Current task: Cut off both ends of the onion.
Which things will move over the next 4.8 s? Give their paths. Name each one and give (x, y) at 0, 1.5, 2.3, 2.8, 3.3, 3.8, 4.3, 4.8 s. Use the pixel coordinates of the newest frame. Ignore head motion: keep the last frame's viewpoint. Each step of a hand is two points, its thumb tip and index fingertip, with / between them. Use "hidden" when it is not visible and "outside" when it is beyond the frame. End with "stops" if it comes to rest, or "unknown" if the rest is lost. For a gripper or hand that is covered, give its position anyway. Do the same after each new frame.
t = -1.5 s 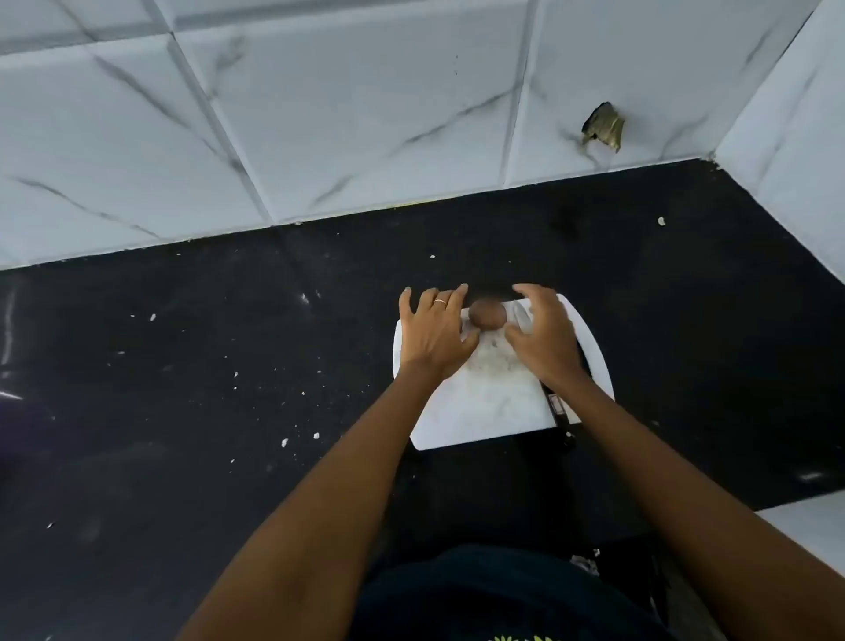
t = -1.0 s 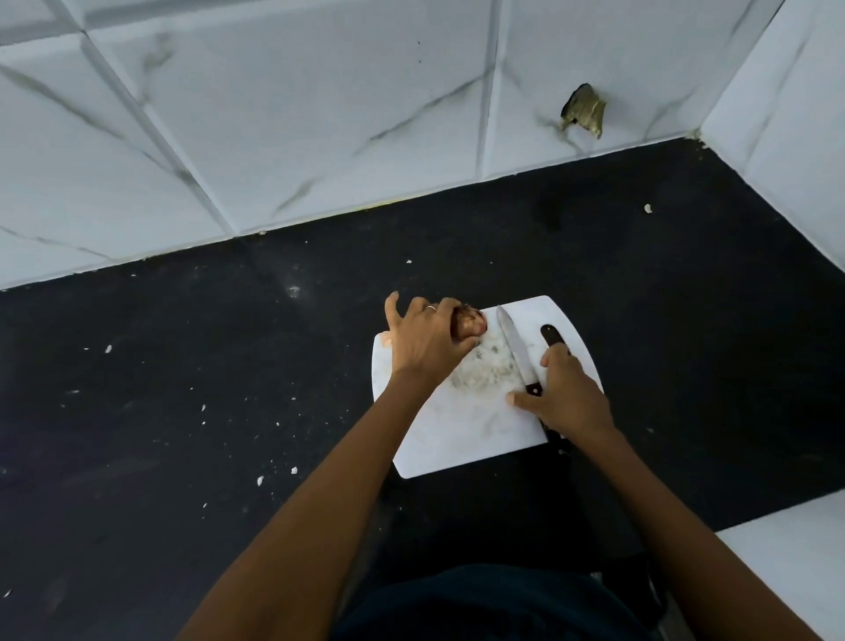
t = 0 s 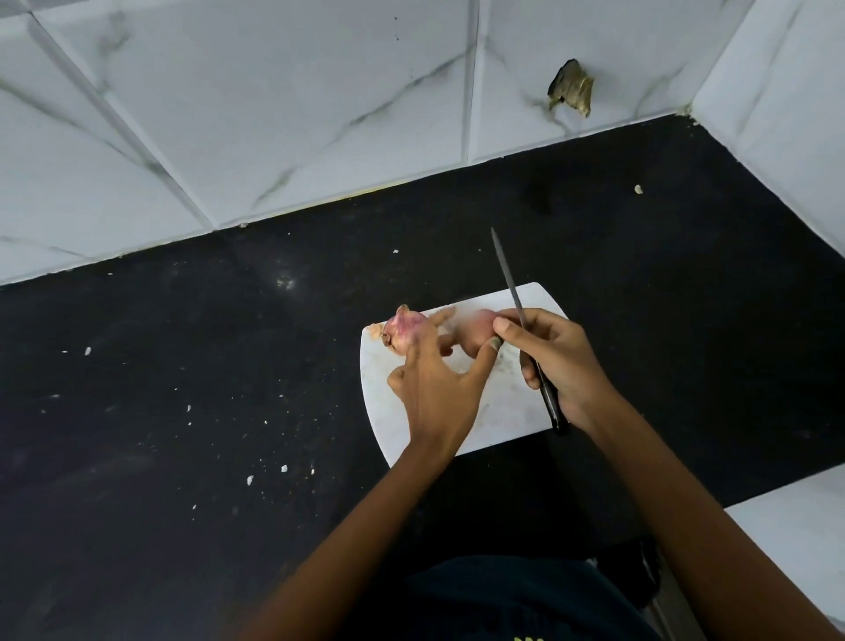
reddish-brown onion: (478, 332) (455, 391) (459, 391) (462, 388) stops
black-handled knife: (528, 334) (530, 397) (502, 421) (497, 414) (497, 413) (503, 420) (496, 408) (492, 403)
left hand: (492, 335)/(456, 310) (473, 411)/(444, 356) (478, 408)/(455, 365) (471, 402)/(455, 380) (471, 401)/(455, 379) (470, 398)/(454, 376) (472, 392)/(457, 385) (470, 392)/(455, 392)
right hand: (497, 320)/(495, 317) (513, 379)/(508, 384) (495, 417)/(491, 367) (508, 434)/(490, 364) (512, 433)/(488, 362) (511, 439)/(491, 366) (511, 427)/(488, 357) (507, 423)/(484, 356)

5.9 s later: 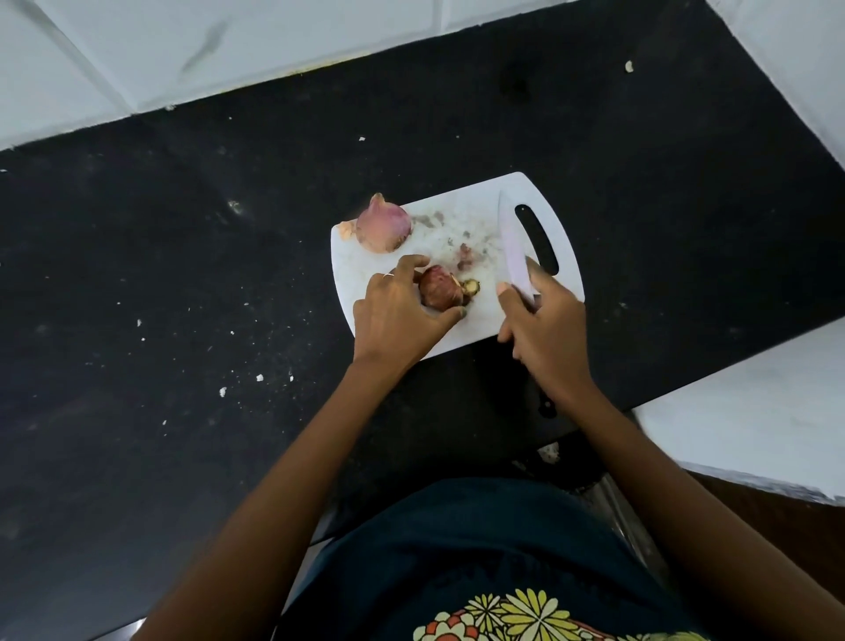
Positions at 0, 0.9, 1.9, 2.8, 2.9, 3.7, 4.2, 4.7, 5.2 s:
black-handled knife: (524, 300) (509, 292) (533, 265) (507, 314) (500, 317) (500, 319) (494, 310) (482, 313) (526, 292)
onion tip with long dry stalk: (470, 287) (481, 267) (510, 254) (529, 246) stops
left hand: (466, 306)/(426, 261) (464, 299)/(434, 256) (451, 292)/(425, 261) (455, 311)/(436, 265) (456, 310)/(437, 266) (460, 300)/(442, 260) (459, 299)/(441, 256) (453, 302)/(432, 262) (437, 312)/(425, 270)
right hand: (506, 284)/(502, 264) (469, 269)/(478, 279) (515, 248)/(527, 254) (501, 303)/(482, 305) (489, 305)/(480, 313) (504, 329)/(489, 318) (496, 326)/(488, 313) (491, 336)/(483, 323) (495, 281)/(497, 289)

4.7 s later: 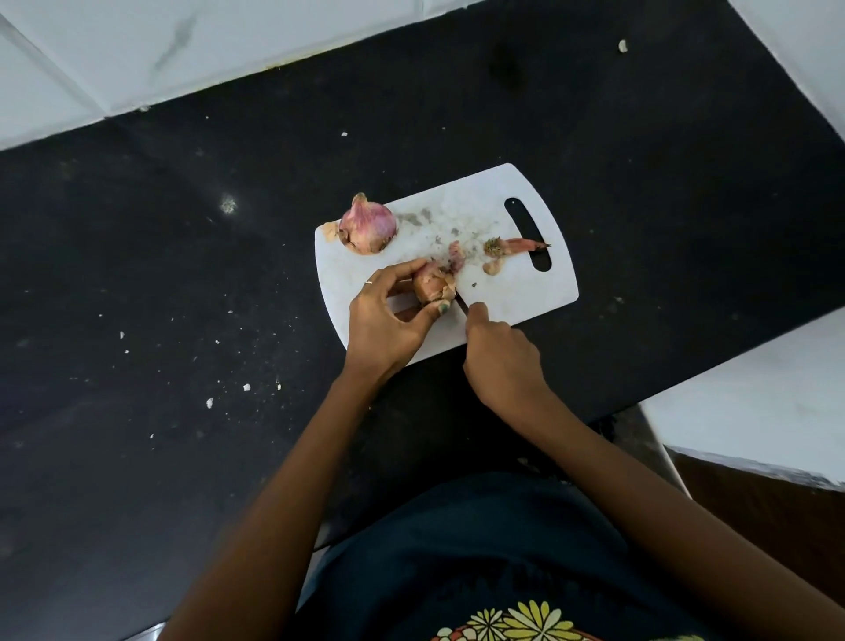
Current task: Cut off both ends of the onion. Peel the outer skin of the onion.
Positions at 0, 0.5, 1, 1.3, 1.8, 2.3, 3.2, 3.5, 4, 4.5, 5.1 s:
reddish-brown onion: (433, 284) (420, 293) (420, 295) (419, 297) (416, 297) (400, 287) (407, 292) (427, 307) (442, 304) (455, 298) (449, 306)
black-handled knife: (470, 316) (514, 294) (482, 274) (508, 290) (512, 205) (510, 217) stops
reddish onion skin piece: hidden hidden hidden hidden hidden hidden hidden hidden hidden (528, 272) (502, 361)
left hand: (441, 303)/(419, 263) (425, 316)/(411, 272) (432, 319)/(408, 272) (435, 320)/(409, 272) (435, 322)/(405, 270) (423, 307)/(391, 259) (425, 312)/(400, 262) (445, 332)/(425, 265) (455, 326)/(442, 270) (469, 327)/(459, 273) (470, 317)/(453, 285)
right hand: (481, 337)/(473, 324) (483, 281)/(486, 290) (451, 284)/(461, 276) (473, 286)/(481, 289) (515, 199)/(510, 189) (456, 302)/(461, 256) (464, 328)/(449, 323) (436, 289)/(423, 254) (450, 278)/(438, 254) (511, 258)/(506, 249) (497, 334)/(508, 289)

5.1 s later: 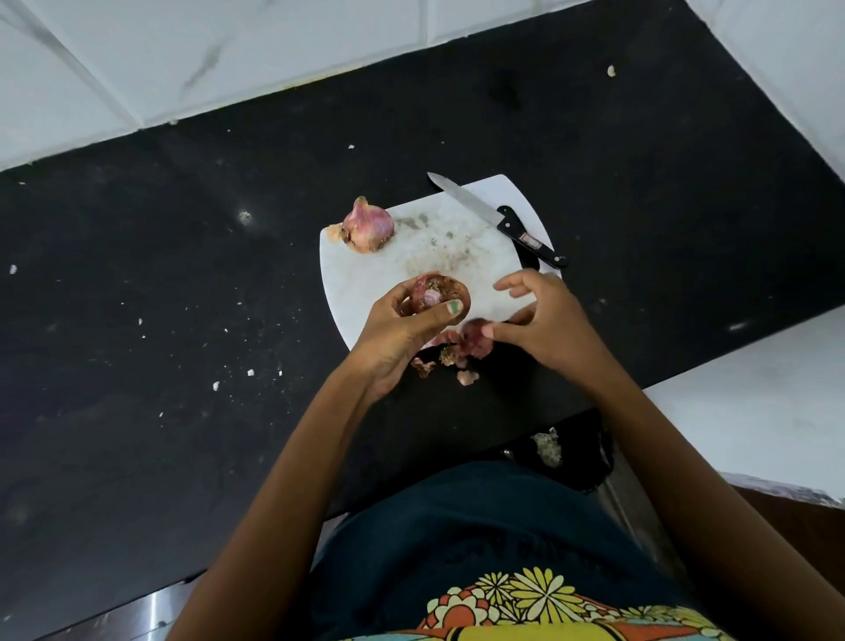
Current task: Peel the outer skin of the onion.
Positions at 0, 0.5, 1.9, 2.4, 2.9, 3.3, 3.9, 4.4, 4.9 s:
reddish-brown onion: (438, 299) (450, 308) (444, 320) (450, 322) (445, 313) (444, 314) (436, 318) stops
reddish onion skin piece: (477, 338) (473, 364) stops
left hand: (456, 307)/(444, 281) (431, 306)/(449, 291) (449, 345)/(452, 293) (453, 347)/(456, 297) (450, 342)/(453, 287) (447, 340)/(451, 289) (434, 347)/(446, 288) (436, 334)/(442, 284) (438, 336)/(444, 290)
right hand: (483, 327)/(494, 285) (483, 329)/(486, 306) (459, 321)/(461, 305) (478, 309)/(472, 312) (463, 312)/(462, 307) (466, 306)/(462, 310) (487, 311)/(487, 311) (494, 301)/(471, 294) (454, 317)/(451, 312)

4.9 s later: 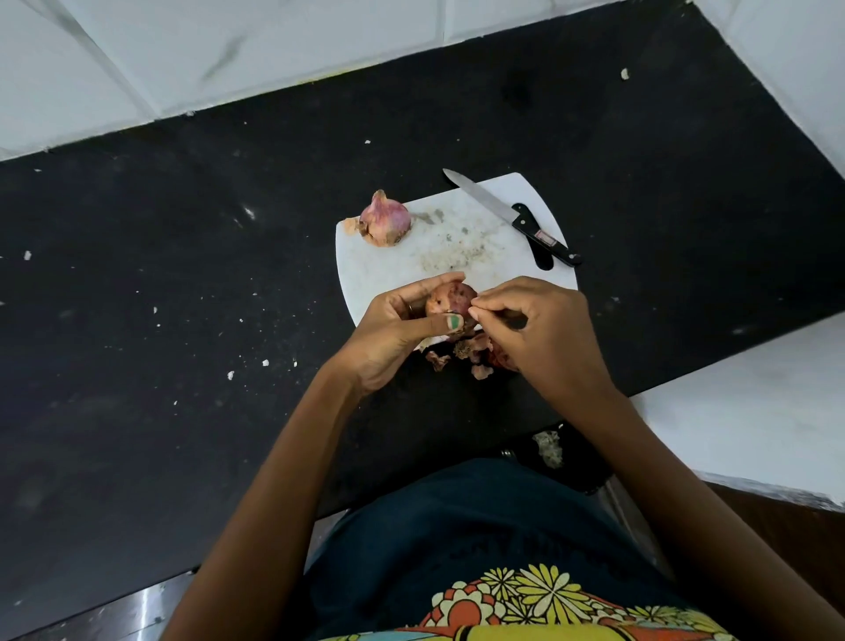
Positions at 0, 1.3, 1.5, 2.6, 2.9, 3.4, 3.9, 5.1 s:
left hand: (458, 328)/(464, 283) (472, 347)/(477, 295) (464, 333)/(476, 290) (459, 335)/(462, 288) (465, 336)/(464, 290) (463, 349)/(469, 302) (456, 342)/(461, 296) (456, 345)/(454, 305)
right hand: (475, 308)/(472, 304) (520, 278)/(511, 284) (528, 295)/(522, 296) (471, 304)/(471, 284) (474, 299)/(474, 297) (497, 279)/(491, 281) (497, 292)/(491, 305) (459, 311)/(468, 295)

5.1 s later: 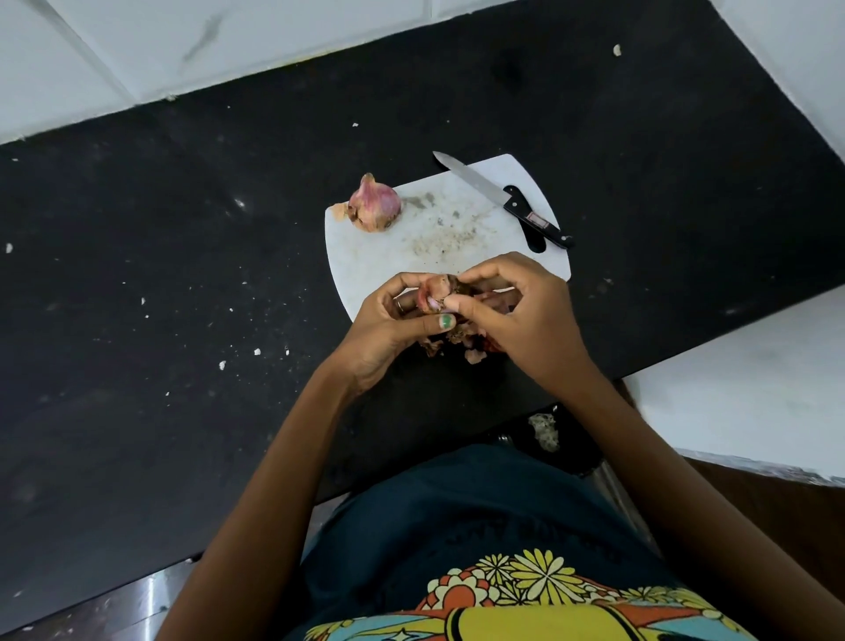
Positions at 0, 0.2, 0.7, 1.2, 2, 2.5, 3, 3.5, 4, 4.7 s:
reddish-brown onion: (444, 296) (445, 293) (458, 295) (455, 296) (459, 306) (454, 304) (447, 294) (451, 298) (449, 295) (453, 288)
left hand: (448, 328)/(446, 288) (454, 325)/(448, 287) (458, 329)/(458, 282) (456, 328)/(458, 283) (460, 340)/(464, 292) (453, 335)/(457, 294) (450, 326)/(446, 287) (454, 330)/(443, 290) (456, 321)/(449, 290) (454, 310)/(438, 293)
right hand: (450, 295)/(459, 278) (459, 287)/(465, 283) (503, 262)/(501, 266) (474, 276)/(473, 267) (488, 269)/(480, 282) (468, 310)/(466, 280) (465, 293)/(480, 292) (485, 288)/(486, 290) (490, 286)/(479, 279) (487, 295)/(473, 273)

